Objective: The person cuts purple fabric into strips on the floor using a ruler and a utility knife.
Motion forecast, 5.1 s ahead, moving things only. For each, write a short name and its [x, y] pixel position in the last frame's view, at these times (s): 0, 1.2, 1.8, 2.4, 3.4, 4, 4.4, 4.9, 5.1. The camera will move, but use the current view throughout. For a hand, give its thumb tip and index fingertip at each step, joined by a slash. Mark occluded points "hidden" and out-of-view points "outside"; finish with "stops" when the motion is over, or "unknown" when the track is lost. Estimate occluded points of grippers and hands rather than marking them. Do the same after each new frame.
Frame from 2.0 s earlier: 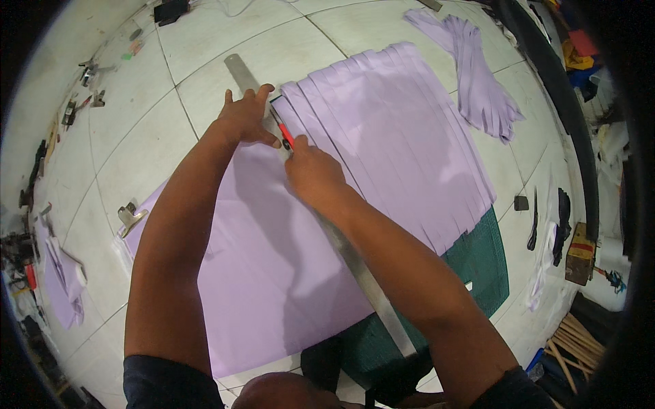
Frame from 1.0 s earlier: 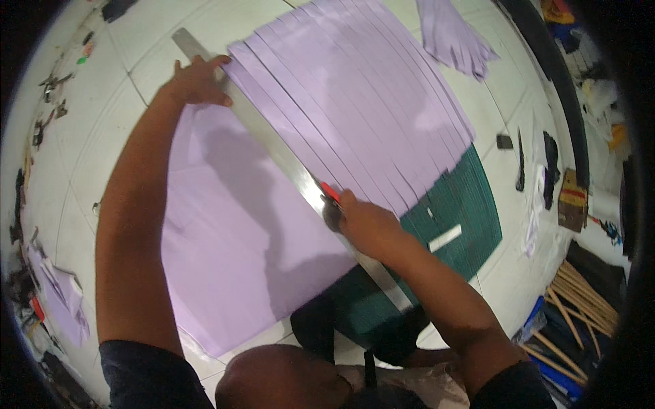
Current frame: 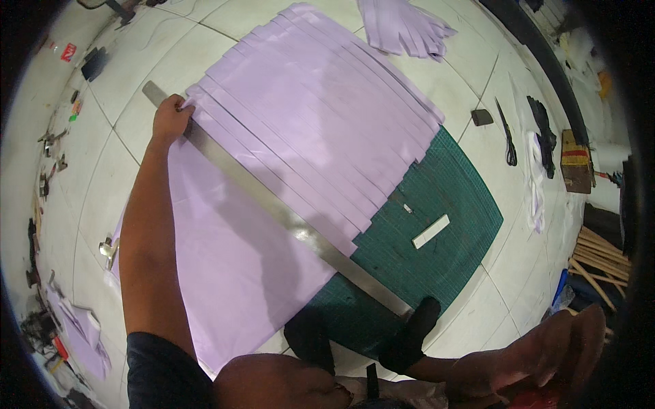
long steel ruler: [271, 203] [264, 177] [260, 171] [261, 178] [276, 199] stops
red utility knife: hidden [370, 260] [364, 272] [364, 276] [432, 234] [389, 224] [387, 223] [396, 227] [406, 219]
small white measuring strip: [431, 231] [431, 231] [431, 231] [431, 231] [399, 243] [361, 244] [360, 246] [365, 246] [369, 242]
left hand: [191, 107]/[183, 104] [221, 179]/[206, 166] [214, 175]/[203, 168] [213, 171]/[197, 157] [231, 190]/[210, 145] [227, 196]/[209, 143] [226, 195]/[209, 144] [210, 163]/[184, 136] [198, 147]/[181, 132]

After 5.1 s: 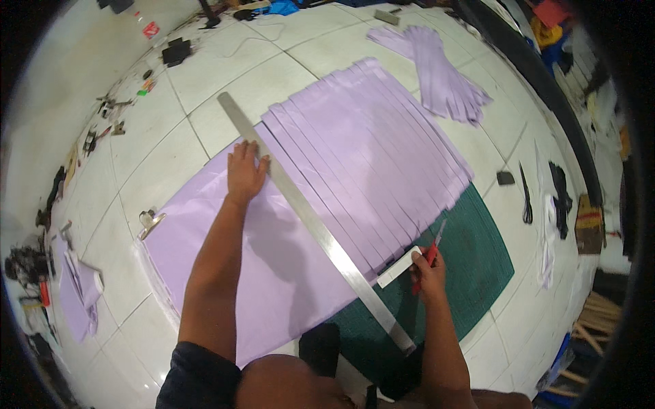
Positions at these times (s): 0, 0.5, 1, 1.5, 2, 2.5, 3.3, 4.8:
long steel ruler: [315, 224] [315, 224] [307, 211] [311, 224] stops
red utility knife: [431, 255] [345, 133] [304, 112] [304, 113] [393, 169] [430, 265] [429, 263] [266, 143]
small white measuring strip: [398, 268] [304, 138] [272, 123] [272, 121] [346, 178] [396, 269] [398, 271] hidden
left hand: [264, 159]/[251, 142] [279, 167]/[255, 147] [286, 174]/[254, 150] [286, 176]/[255, 151] [280, 172]/[252, 149] [273, 184]/[250, 142] [270, 178]/[247, 146] [259, 163]/[260, 128]
right hand: [413, 252]/[416, 249] [326, 131]/[334, 133] [290, 116]/[298, 119] [291, 117]/[299, 120] [373, 167]/[376, 166] [414, 262]/[416, 259] [416, 260]/[419, 258] [274, 161]/[278, 154]

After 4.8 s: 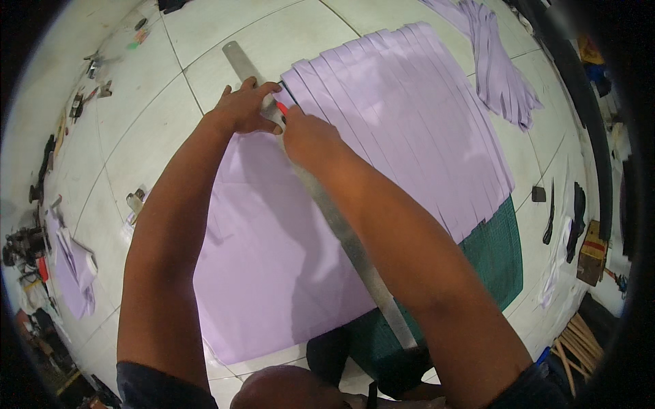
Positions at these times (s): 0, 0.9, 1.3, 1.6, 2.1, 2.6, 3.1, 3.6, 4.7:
red utility knife: [283, 109] [410, 321] [360, 187] [282, 106] [275, 102] [352, 224] [415, 320] [301, 128] [303, 145]
left hand: [270, 133]/[274, 87] [266, 127]/[269, 83] [268, 129]/[264, 76] [267, 132]/[264, 76] [267, 134]/[276, 86] [260, 127]/[274, 82] [258, 125]/[273, 81] [266, 131]/[264, 73] [262, 129]/[275, 83]
right hand: [291, 135]/[296, 125] [419, 337]/[424, 332] [365, 215]/[375, 206] [288, 133]/[298, 124] [279, 127]/[287, 116] [364, 251]/[369, 241] [423, 339]/[429, 332] [313, 162]/[321, 150] [317, 172]/[321, 159]

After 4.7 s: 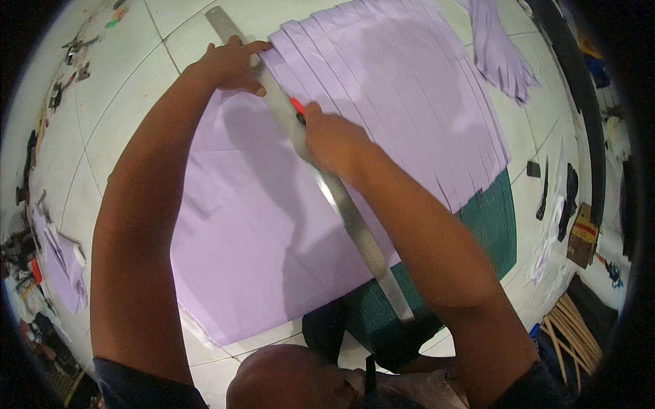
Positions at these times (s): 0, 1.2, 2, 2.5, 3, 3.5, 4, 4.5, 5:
red utility knife: [299, 107] [280, 82] [296, 97] [406, 290] [428, 290] [426, 294] [471, 276] [542, 246] [528, 193]
left hand: [254, 93]/[268, 46] [259, 95]/[252, 35] [255, 94]/[254, 35] [255, 86]/[252, 30] [270, 59]/[254, 45] [266, 50]/[253, 45] [250, 57]/[235, 36] [284, 223]/[279, 188] [267, 255]/[260, 200]
right hand: [314, 135]/[318, 122] [290, 108]/[300, 101] [310, 120]/[312, 110] [413, 307]/[418, 301] [426, 308]/[433, 299] [422, 311]/[430, 304] [472, 294]/[475, 282] [540, 254]/[543, 242] [528, 196]/[531, 186]

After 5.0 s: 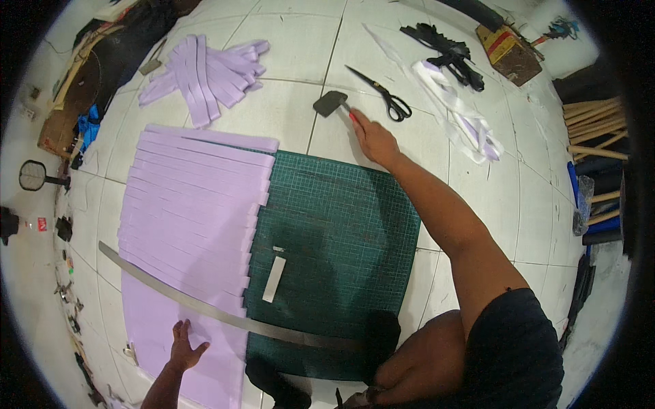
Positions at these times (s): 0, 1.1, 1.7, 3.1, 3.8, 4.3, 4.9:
long steel ruler: [216, 313] [216, 313] [216, 313] [216, 313] [216, 313] [216, 313] [194, 297]
red utility knife: [355, 121] [320, 140] [348, 114] [329, 132] [364, 176] [316, 241] [287, 309]
left hand: [210, 349]/[184, 322] [214, 348]/[184, 323] [214, 348]/[185, 321] [212, 348]/[184, 322] [218, 337]/[190, 313] [162, 325]/[147, 311] [161, 292]/[149, 286]
right hand: [354, 125]/[353, 111] [331, 138]/[326, 126] [346, 119]/[349, 121] [341, 133]/[338, 120] [358, 188]/[357, 167] [320, 255]/[311, 231] [282, 328]/[292, 307]

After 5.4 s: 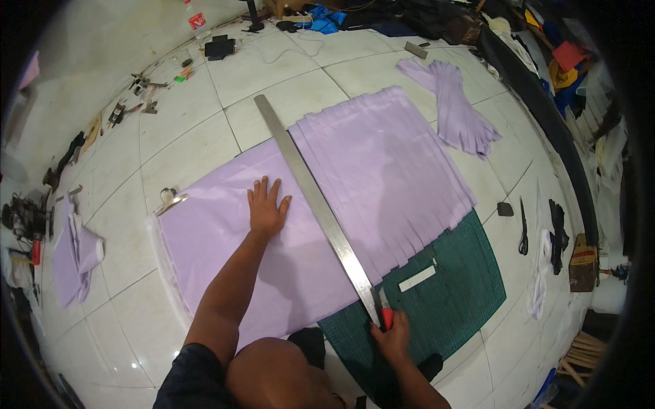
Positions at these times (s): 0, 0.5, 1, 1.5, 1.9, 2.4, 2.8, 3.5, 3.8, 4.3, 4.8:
long steel ruler: [327, 221] [315, 224] [313, 220] [316, 236] stops
red utility knife: [387, 316] [373, 318] [367, 309] [366, 314] [412, 293] [438, 282] [416, 283] [414, 281] [414, 280] [429, 272] [356, 143]
small white measuring strip: [417, 278] [417, 278] [417, 278] [417, 278] [417, 278] [409, 285] [385, 288] [385, 287] [385, 287] [394, 277] [322, 149]
left hand: [288, 198]/[277, 180] [287, 198]/[277, 181] [294, 198]/[279, 176] [302, 205]/[283, 168] [298, 213]/[282, 168] [299, 213]/[284, 168] [299, 213]/[284, 167] [299, 214]/[283, 167] [300, 213]/[283, 168] [285, 164]/[275, 150] [283, 164]/[275, 150]
right hand: [372, 326]/[388, 316] [356, 326]/[375, 319] [354, 318]/[372, 306] [355, 320]/[374, 302] [396, 294]/[411, 289] [418, 281]/[431, 278] [395, 283]/[404, 280] [395, 281]/[403, 277] [395, 280]/[403, 277] [408, 270]/[415, 268] [340, 142]/[346, 143]

